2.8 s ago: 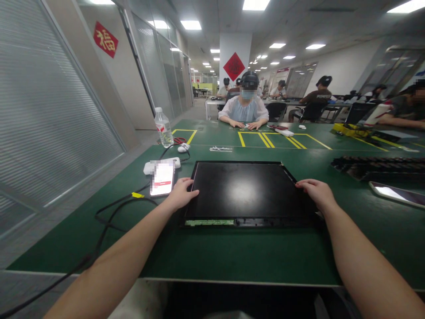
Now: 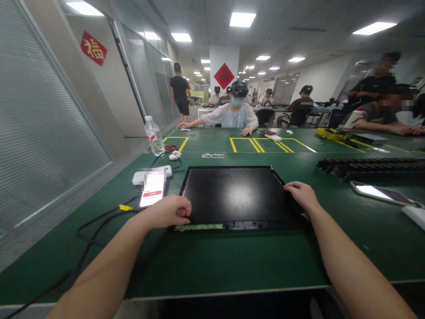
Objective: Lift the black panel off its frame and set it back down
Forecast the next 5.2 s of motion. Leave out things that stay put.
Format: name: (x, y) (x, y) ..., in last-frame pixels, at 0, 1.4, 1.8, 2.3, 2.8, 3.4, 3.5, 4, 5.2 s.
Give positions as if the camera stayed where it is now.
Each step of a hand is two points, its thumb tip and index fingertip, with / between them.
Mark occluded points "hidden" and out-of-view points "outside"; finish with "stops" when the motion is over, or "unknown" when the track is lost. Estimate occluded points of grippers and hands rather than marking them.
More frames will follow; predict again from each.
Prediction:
flat black panel: (232, 192) (234, 191) (235, 189) (234, 190) (234, 191) (234, 192) (234, 192) (232, 193) (235, 181)
left hand: (187, 223)/(185, 220) (180, 198)/(186, 182) (185, 190)/(184, 181) (187, 191)/(183, 182) (189, 194)/(187, 183) (190, 194)/(188, 188) (190, 195)/(188, 188) (188, 195)/(187, 186) (185, 184)/(179, 170)

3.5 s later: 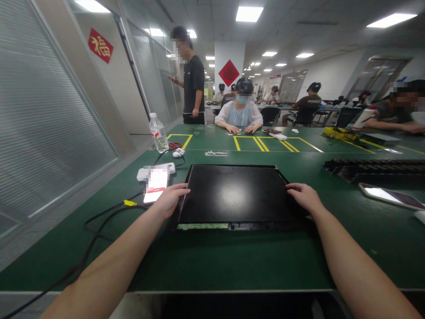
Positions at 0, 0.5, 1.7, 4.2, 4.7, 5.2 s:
flat black panel: (237, 191) (235, 191) (238, 179) (313, 174) stops
left hand: (193, 192)/(191, 185) (191, 192)/(190, 183) (188, 182)/(182, 168) unknown
right hand: (289, 190)/(285, 188) (288, 190)/(284, 187) (290, 183)/(292, 182) (323, 190)/(330, 189) (325, 188)/(331, 185) (321, 191)/(332, 190)

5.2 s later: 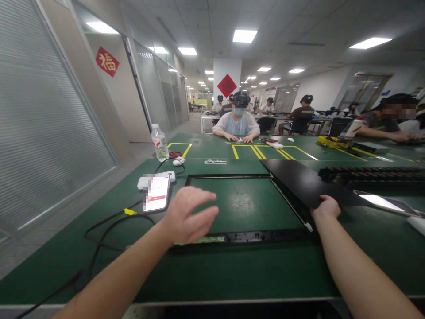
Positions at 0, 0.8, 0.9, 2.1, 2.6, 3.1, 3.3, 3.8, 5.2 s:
flat black panel: (308, 181) (305, 180) (304, 180) (304, 180) (304, 180) (287, 172) (272, 169) (244, 184) (231, 192)
left hand: (206, 210)/(211, 199) (206, 205)/(203, 194) (205, 206)/(202, 195) (204, 206)/(202, 196) (203, 205)/(203, 196) (197, 193)/(198, 184) (186, 183)/(186, 177) (183, 186)/(189, 178) (185, 197)/(185, 179)
right hand: (318, 198)/(328, 197) (320, 198)/(325, 194) (321, 198)/(326, 194) (318, 197)/(324, 191) (316, 197)/(324, 193) (310, 186)/(315, 179) (308, 185)/(309, 178) (293, 189)/(287, 180) (289, 190)/(287, 190)

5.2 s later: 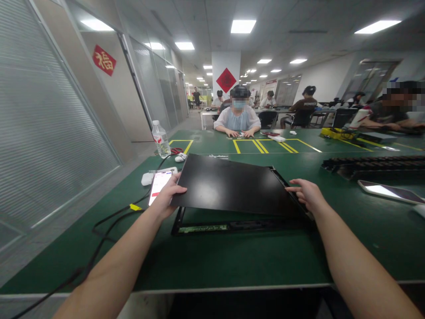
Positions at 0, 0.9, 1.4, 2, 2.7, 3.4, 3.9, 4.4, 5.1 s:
left hand: (188, 190)/(187, 174) (192, 193)/(190, 178) (193, 194)/(191, 179) (192, 196)/(190, 181) (193, 197)/(191, 182) (194, 193)/(191, 182) (194, 194)/(191, 182) (195, 190)/(192, 182) (194, 194)/(193, 190)

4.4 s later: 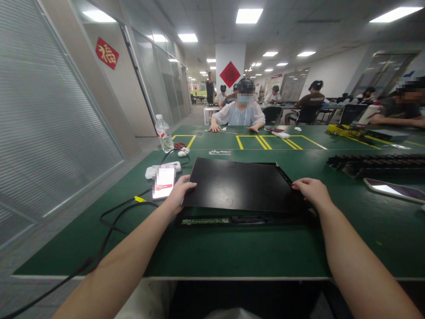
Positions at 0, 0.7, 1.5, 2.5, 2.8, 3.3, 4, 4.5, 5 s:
left hand: (197, 185)/(194, 177) (197, 189)/(195, 185) (198, 193)/(195, 190) (195, 194)/(193, 191) (194, 194)/(193, 191) (194, 193)/(193, 189) (194, 192)/(193, 183) (205, 201)/(207, 185) (211, 218)/(218, 202)

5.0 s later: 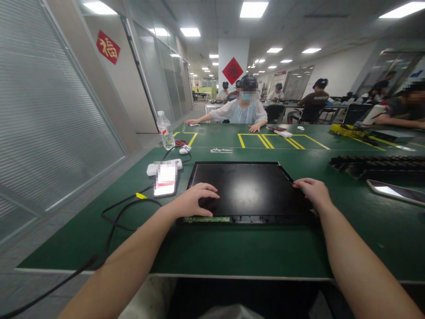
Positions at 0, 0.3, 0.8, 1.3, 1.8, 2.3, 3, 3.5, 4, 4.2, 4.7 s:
left hand: (212, 216)/(219, 200) (212, 216)/(221, 204) (211, 205)/(217, 198) (202, 193)/(199, 181) (197, 197)/(197, 187) (197, 199)/(197, 189) (187, 190)/(192, 184) (189, 182)/(190, 181) (193, 182)/(192, 181) (194, 181)/(195, 183) (190, 181)/(197, 179)
right hand: (297, 183)/(294, 184) (297, 184)/(294, 185) (294, 185)/(291, 187) (289, 181)/(287, 179) (287, 193)/(285, 187) (287, 195)/(286, 190) (290, 196)/(287, 192) (289, 194)/(286, 189) (287, 191)/(284, 187) stops

